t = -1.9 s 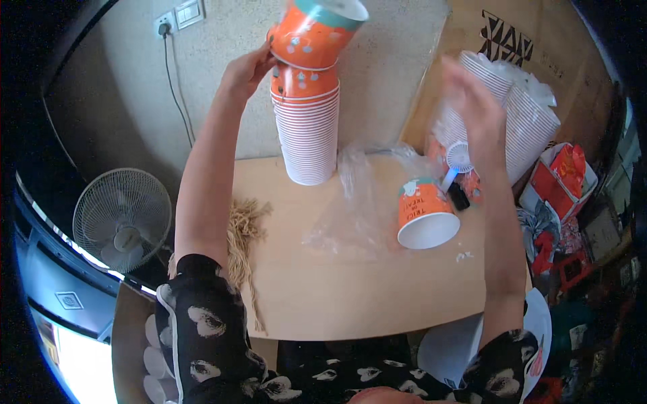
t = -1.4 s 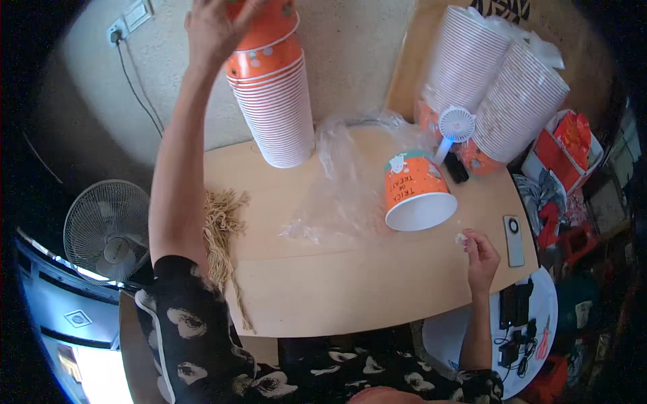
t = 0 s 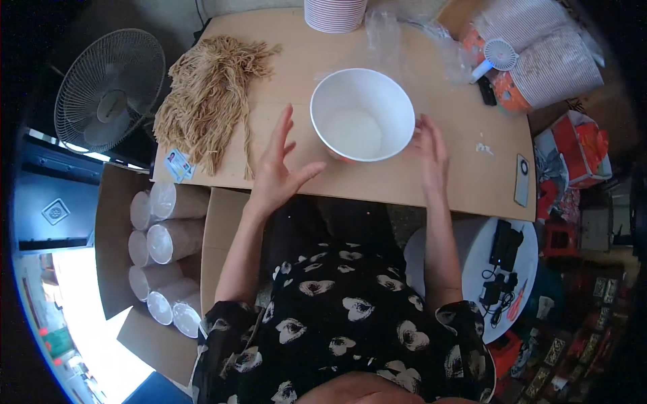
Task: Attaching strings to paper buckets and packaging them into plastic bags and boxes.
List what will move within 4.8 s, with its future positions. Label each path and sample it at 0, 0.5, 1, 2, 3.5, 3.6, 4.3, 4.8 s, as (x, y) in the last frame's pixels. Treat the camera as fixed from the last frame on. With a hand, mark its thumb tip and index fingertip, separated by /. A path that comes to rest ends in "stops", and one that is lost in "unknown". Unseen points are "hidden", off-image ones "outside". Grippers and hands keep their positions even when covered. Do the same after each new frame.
orange paper bucket: (361, 116) (368, 130) (359, 128) (361, 129) (363, 110) (359, 109) (353, 101) (353, 101)
left hand: (319, 157)/(286, 109) (361, 171)/(318, 108) (355, 156)/(301, 105) (332, 103)/(338, 89) (265, 184)/(266, 175) (256, 181)/(256, 173) (246, 119)/(243, 120) (270, 141)/(267, 139)
right hand: (423, 127)/(416, 120) (415, 122)/(391, 115) (390, 147)/(389, 110) (368, 163)/(392, 78) (366, 158)/(415, 113) (364, 156)/(412, 112) (366, 178)/(401, 142) (352, 199)/(353, 185)

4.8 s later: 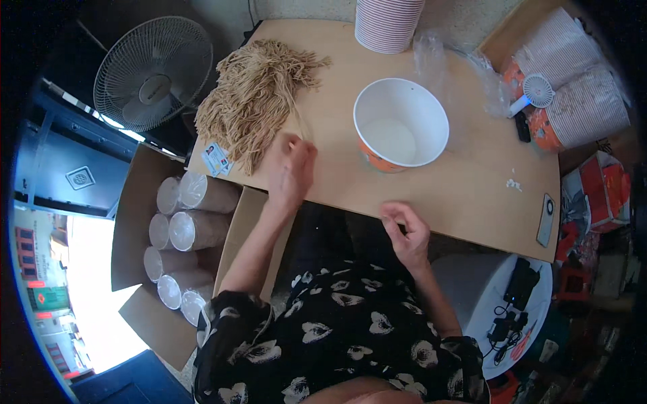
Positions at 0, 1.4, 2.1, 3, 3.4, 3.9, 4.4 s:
piece of tan twine: (301, 126) (406, 235) (407, 237) (400, 239) (410, 241) (418, 192) (407, 187)
left hand: (313, 151)/(309, 149) (405, 212)/(414, 196) (393, 186)/(400, 200) (403, 206)/(390, 218) (381, 178)/(387, 161) (388, 147)/(386, 138) (391, 145)/(388, 137)
right hand: (385, 219)/(387, 206) (416, 216)/(407, 221) (416, 217)/(414, 214) (410, 222)/(412, 219) (419, 220)/(420, 217) (422, 170)/(432, 167) (410, 160)/(420, 158)

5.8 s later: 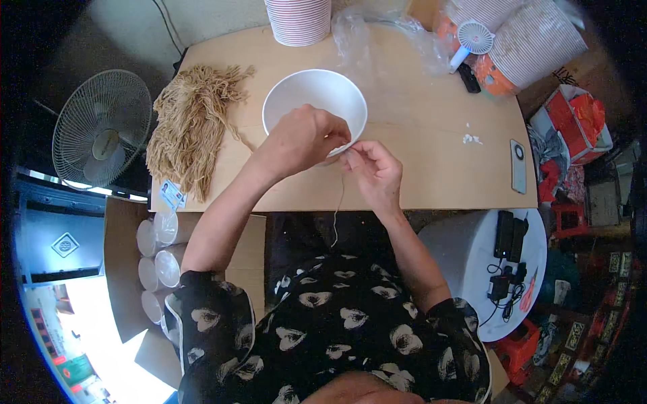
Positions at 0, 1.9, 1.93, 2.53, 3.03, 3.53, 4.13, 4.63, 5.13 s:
orange paper bucket: (314, 106) (289, 127) stops
piece of tan twine: (342, 187) (381, 134) (383, 134) (394, 136) (386, 147) (382, 137) (365, 136) (360, 144) (360, 142)
left hand: (339, 141)/(343, 139) (380, 121)/(378, 142) (381, 123)/(378, 143) (386, 138)/(381, 146) (386, 134)/(391, 144) (368, 147)/(377, 132) (357, 146)/(362, 134) (355, 143)/(357, 148) (353, 141)/(356, 145)
right hand: (351, 153)/(350, 148) (391, 129)/(385, 125) (395, 128)/(390, 125) (412, 134)/(400, 135) (406, 146)/(400, 140) (397, 134)/(391, 134) (373, 133)/(373, 140) (382, 120)/(377, 121) (367, 150)/(373, 145)

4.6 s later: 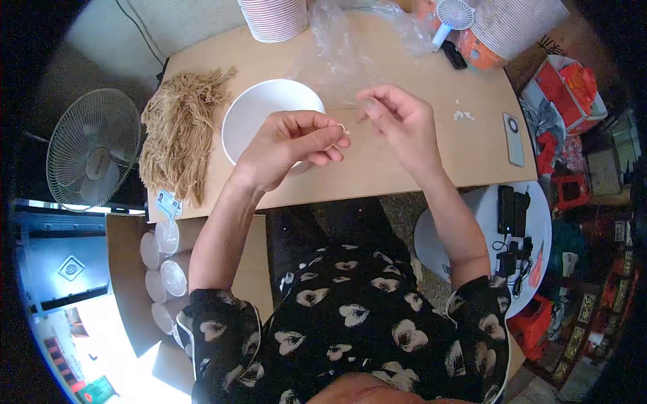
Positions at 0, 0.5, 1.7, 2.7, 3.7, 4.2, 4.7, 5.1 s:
piece of tan twine: (344, 129) (343, 128) (341, 137) (338, 138) (341, 135) (339, 139) (338, 142) (341, 145)
left hand: (337, 129)/(342, 135) (336, 127)/(341, 132) (334, 127)/(335, 127) (331, 134)/(329, 129) (333, 138)/(333, 134) (331, 138)/(332, 137) (332, 145)/(332, 138) (336, 149)/(336, 143)
right hand: (363, 103)/(359, 104) (352, 135)/(356, 129) (345, 139)/(350, 134) (344, 135)/(347, 135) (350, 132)/(342, 130) (345, 134)/(340, 130) (344, 140)/(341, 137) (349, 143)/(345, 140)

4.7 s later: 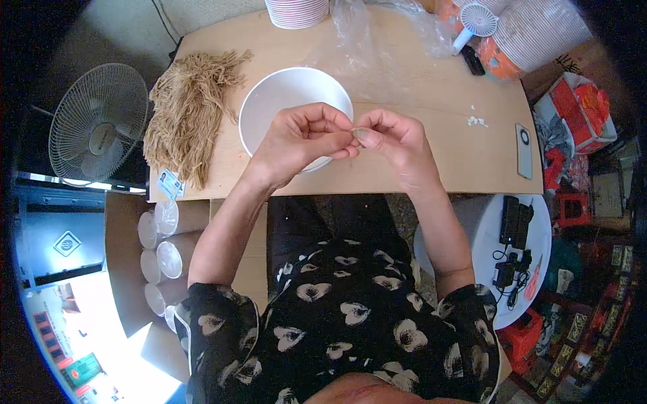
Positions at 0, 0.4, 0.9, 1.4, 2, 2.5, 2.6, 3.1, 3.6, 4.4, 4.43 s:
orange paper bucket: (292, 111) (292, 111) (292, 111) (292, 111) (292, 111) (292, 111) (292, 111) (292, 111) (292, 111) (320, 111) (322, 111)
piece of tan twine: (354, 135) (357, 138) (357, 142) (356, 146) (357, 149) (361, 140) (360, 140) (361, 126) (402, 154) (350, 189) (350, 191)
left hand: (348, 138)/(349, 130) (352, 142)/(352, 136) (349, 145)/(350, 137) (349, 149)/(347, 145) (349, 152)/(349, 150) (352, 150)/(354, 130) (352, 151)/(357, 133) (352, 139)/(355, 135) (338, 163)/(342, 156) (290, 109)/(300, 76) (292, 102)/(303, 69)
right hand: (361, 134)/(357, 130) (365, 137)/(361, 134) (364, 137)/(356, 136) (361, 146)/(360, 143) (365, 139)/(361, 140) (372, 128)/(368, 130) (372, 128)/(369, 130) (373, 141)/(367, 147) (497, 159)/(490, 164) (411, 210)/(406, 210) (408, 216)/(403, 217)

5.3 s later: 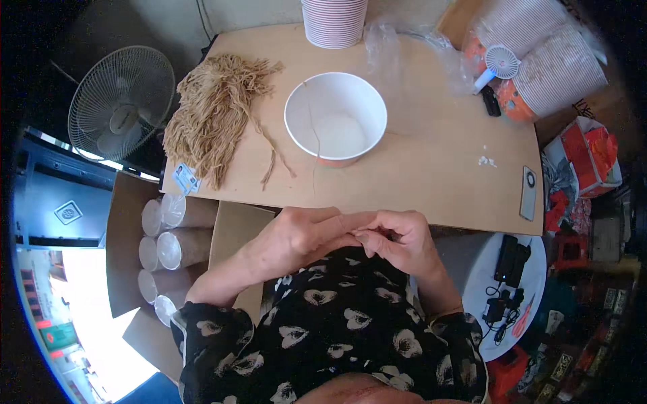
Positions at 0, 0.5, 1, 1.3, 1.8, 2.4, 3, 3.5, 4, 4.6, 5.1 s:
piece of tan twine: (316, 162) (319, 161) (320, 151) (292, 157) (307, 116) (307, 116) (308, 117) (308, 120) stops
left hand: (353, 251)/(370, 219) (352, 243)/(352, 215) (314, 221)/(315, 215) (295, 202)/(294, 197) (325, 170)/(326, 170) (330, 161)/(332, 162) (337, 169)/(329, 162) (335, 169)/(333, 166) (333, 170)/(329, 166) (328, 169)/(327, 166) (317, 173)/(316, 167)
right hand: (362, 236)/(359, 237) (362, 230)/(357, 228) (383, 176)/(381, 169) (360, 169)/(358, 161) (345, 165)/(343, 152) (351, 149)/(345, 144) (340, 154)/(339, 150) (344, 150)/(337, 146) (346, 139)/(346, 140) (346, 159)/(327, 153) (346, 154)/(346, 151)

